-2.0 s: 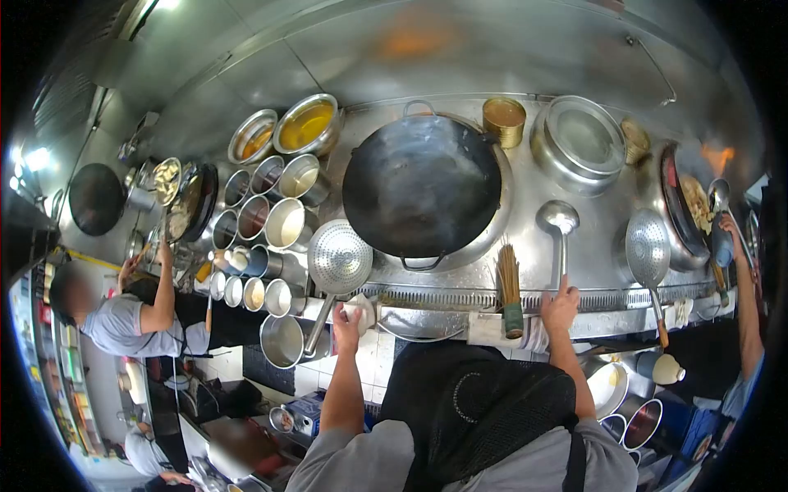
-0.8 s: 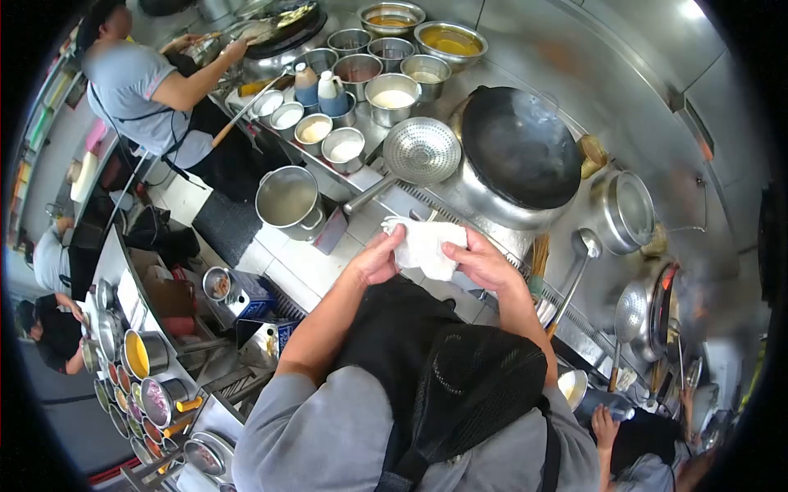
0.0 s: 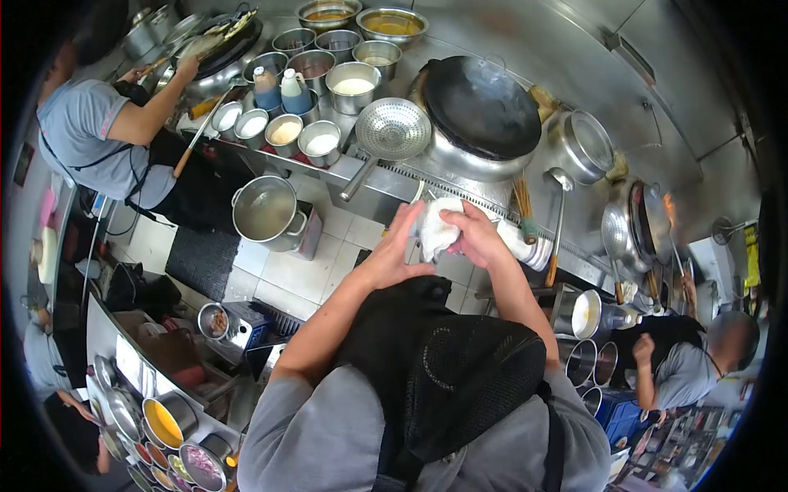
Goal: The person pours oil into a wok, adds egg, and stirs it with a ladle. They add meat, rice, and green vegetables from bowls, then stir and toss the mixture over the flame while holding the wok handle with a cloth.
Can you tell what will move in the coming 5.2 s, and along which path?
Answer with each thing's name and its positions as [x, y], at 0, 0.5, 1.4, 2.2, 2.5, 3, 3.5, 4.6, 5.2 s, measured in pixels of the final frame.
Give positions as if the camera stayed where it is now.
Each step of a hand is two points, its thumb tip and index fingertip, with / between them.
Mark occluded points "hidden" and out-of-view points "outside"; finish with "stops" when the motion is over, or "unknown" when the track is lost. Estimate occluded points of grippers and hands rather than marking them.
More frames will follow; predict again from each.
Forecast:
white cloth: [438, 228] [431, 230] [445, 237] [430, 235] [415, 230] [426, 251] [429, 221] [426, 182] [413, 161]
left hand: [430, 262]/[420, 199] [423, 230]/[434, 222] [440, 236]/[447, 223] [382, 219]/[379, 212] [420, 228]/[413, 215] [401, 236]/[407, 229] [413, 199]/[434, 204] [411, 152]/[429, 168] [401, 134]/[414, 143]
right hand: [446, 206]/[441, 205] [435, 234]/[431, 219] [417, 264]/[406, 229] [473, 222]/[471, 212] [439, 235]/[427, 217] [455, 239]/[440, 235] [431, 239]/[433, 223] [522, 226]/[517, 224] [552, 231]/[566, 221]

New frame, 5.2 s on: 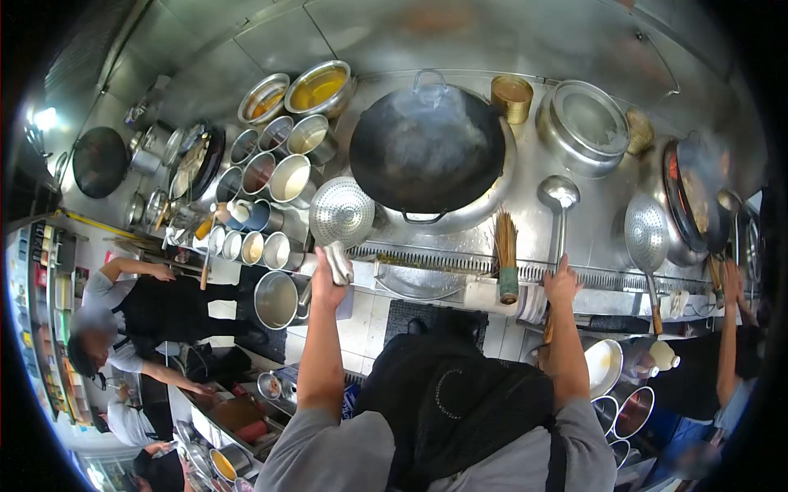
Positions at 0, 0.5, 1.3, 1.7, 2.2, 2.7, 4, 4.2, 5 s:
white cloth: [339, 263] [355, 260] [356, 263] [357, 282] [346, 297] [301, 301] [233, 319] [273, 316] [361, 279]
long steel ladle with wooden handle: [561, 240] [551, 256] [548, 265] [541, 278] [545, 275] [535, 259] [213, 250] [238, 241] [550, 276]
left hand: [316, 245]/[337, 242] [334, 244]/[353, 236] [342, 245]/[362, 246] [345, 265]/[359, 266] [338, 281]/[347, 279] [277, 289]/[293, 270] [248, 313]/[252, 305] [289, 329]/[275, 293] [347, 264]/[357, 256]
right hand: [550, 270]/[568, 251] [538, 290]/[555, 279] [527, 307]/[543, 306] [562, 305]/[568, 304] [514, 322]/[516, 327] [478, 354]/[482, 363] [299, 354]/[314, 342] [315, 345]/[329, 335] [523, 330]/[528, 337]

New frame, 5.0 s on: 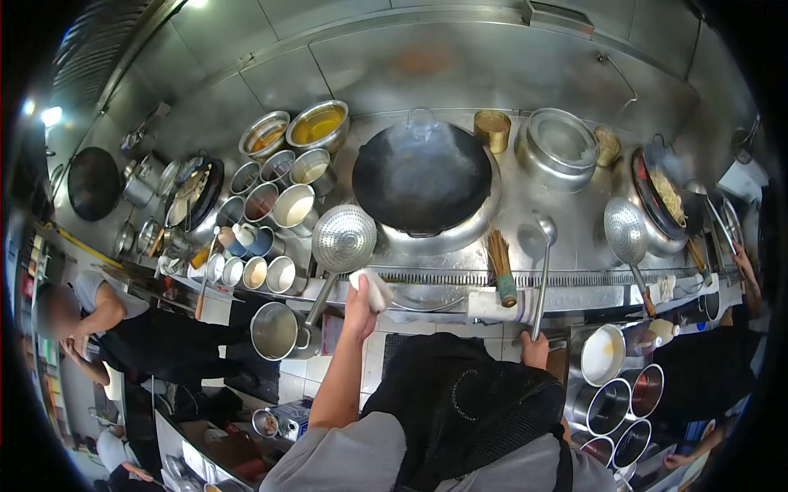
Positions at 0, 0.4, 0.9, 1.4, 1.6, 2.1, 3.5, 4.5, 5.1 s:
white cloth: [373, 289] [425, 240] [429, 237] [431, 240] [422, 248] [362, 271] [425, 239] [425, 242] [433, 245]
long steel ladle with wooden handle: [544, 274] [541, 275] [541, 276] [538, 274] [537, 264] [530, 273] [547, 259] [359, 128] [309, 130]
left hand: [360, 274]/[368, 269] [413, 217]/[420, 224] [422, 222]/[428, 228] [423, 222]/[424, 233] [412, 230]/[422, 237] [345, 251]/[365, 255] [416, 220]/[424, 229] [422, 227]/[425, 240] [427, 228]/[433, 238]
right hand: [527, 328]/[532, 335] [532, 332]/[541, 331] [537, 340]/[548, 340] [536, 331]/[548, 337] [530, 328]/[541, 334] [516, 328]/[527, 337] [538, 328]/[545, 332] [369, 162]/[376, 165] [309, 133]/[311, 138]

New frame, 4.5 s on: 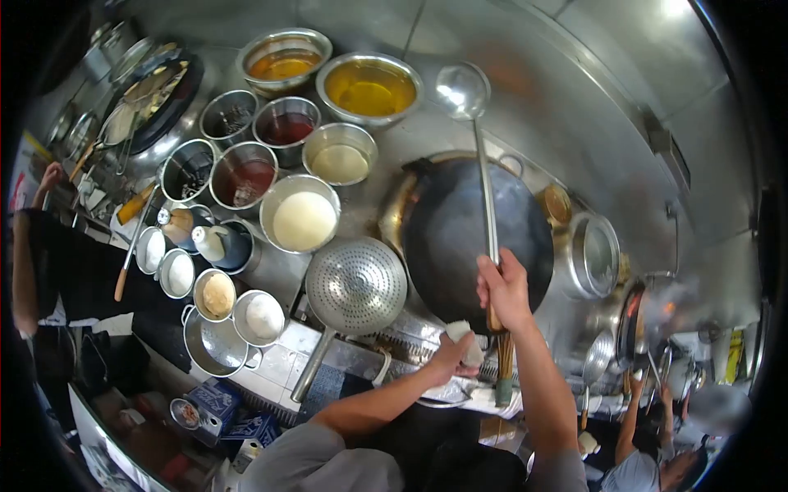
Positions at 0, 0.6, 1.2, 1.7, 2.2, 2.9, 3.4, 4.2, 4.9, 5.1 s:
white cloth: [465, 343] [467, 343] [465, 337] [464, 336] [381, 395] [355, 383] [309, 367] [390, 405] [390, 440] [399, 439]
long steel ladle with wooden handle: [484, 184] [382, 111] [429, 138] [535, 297] [540, 328] [423, 153] [368, 119] [539, 320] [534, 368] [518, 358]
left hand: [473, 331]/[462, 333] [474, 329]/[465, 328] [470, 326]/[468, 323] [467, 319]/[466, 323] [365, 385]/[376, 377] [349, 368]/[355, 357] [305, 350]/[314, 340] [381, 389]/[392, 379] [387, 430]/[384, 417] [394, 429]/[394, 415]
right hand: [481, 256]/[485, 263] [391, 125]/[392, 137] [456, 149]/[440, 161] [561, 309]/[544, 319] [543, 381]/[548, 369] [423, 199]/[429, 189] [382, 118]/[386, 129] [555, 333]/[552, 338] [535, 406]/[534, 391] [530, 384]/[525, 379]

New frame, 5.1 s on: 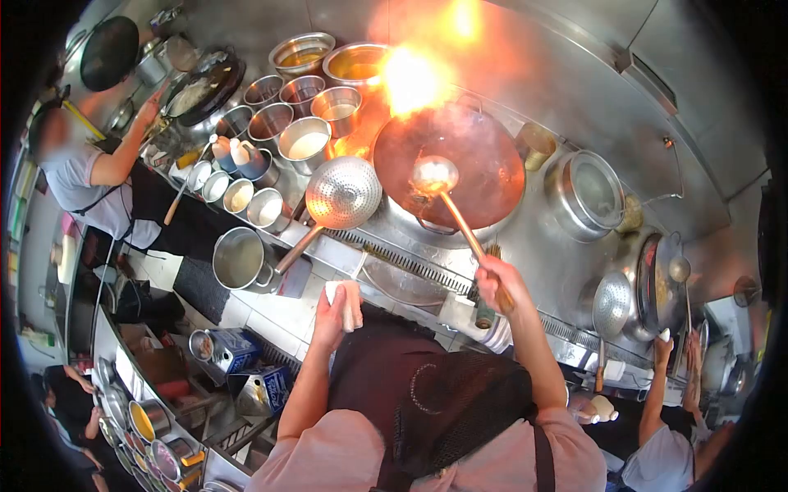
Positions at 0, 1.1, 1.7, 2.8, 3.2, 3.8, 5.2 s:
white cloth: [347, 305] [295, 283] [336, 269] [425, 230] [425, 231] [414, 224] [313, 68]
long steel ladle with wooden handle: [462, 225] [466, 202] [458, 204] [485, 191] [468, 194] [509, 156] outside
large black wok: [449, 166] [449, 166] [449, 166] [450, 166] [449, 167] [450, 163] [317, 28]
left hand: [339, 284]/[346, 279] [283, 260]/[299, 262] [323, 244]/[342, 252] [434, 219]/[432, 217] [430, 221]/[429, 217] [423, 214]/[424, 210] [324, 65]/[305, 65]
right hand: [482, 258]/[479, 256] [471, 226]/[468, 230] [453, 225]/[457, 223] [493, 219]/[488, 212] [496, 219]/[485, 213] [513, 241]/[522, 206] outside

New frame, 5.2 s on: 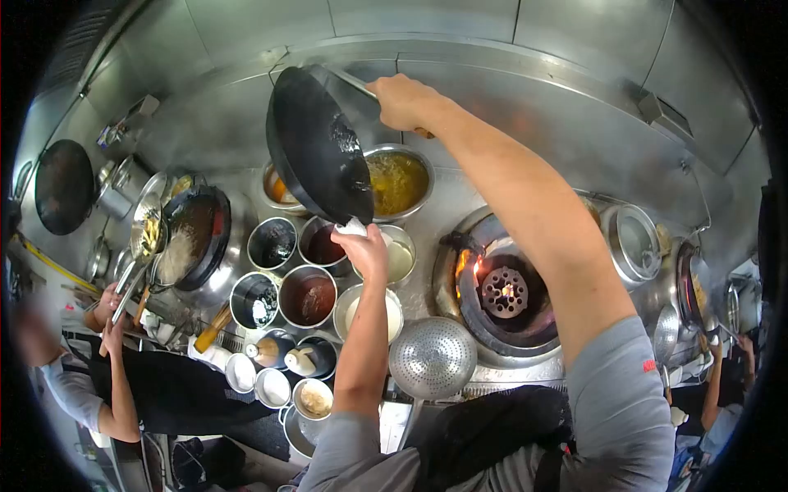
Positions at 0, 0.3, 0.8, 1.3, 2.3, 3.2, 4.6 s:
white cloth: [352, 228] [350, 228] [353, 227] [359, 236] [500, 372] [508, 372] [451, 419]
long steel ladle with wooden handle: [359, 87] [397, 79] [457, 85] [473, 77] [427, 233] [500, 245] [601, 369]
large black wok: [319, 148] [327, 133] [349, 121] [373, 124] [523, 301] [546, 310] [536, 336]
left hand: [368, 222]/[338, 224] [366, 225]/[332, 218] [372, 226]/[332, 213] [375, 236]/[345, 218] [510, 363]/[507, 362] [513, 363]/[505, 361] [452, 417]/[424, 412]
right hand: [398, 106]/[366, 85] [437, 117]/[414, 89] [489, 139]/[479, 97] [499, 158]/[504, 111] [440, 256]/[438, 255] [522, 272]/[509, 259] [616, 417]/[618, 391]

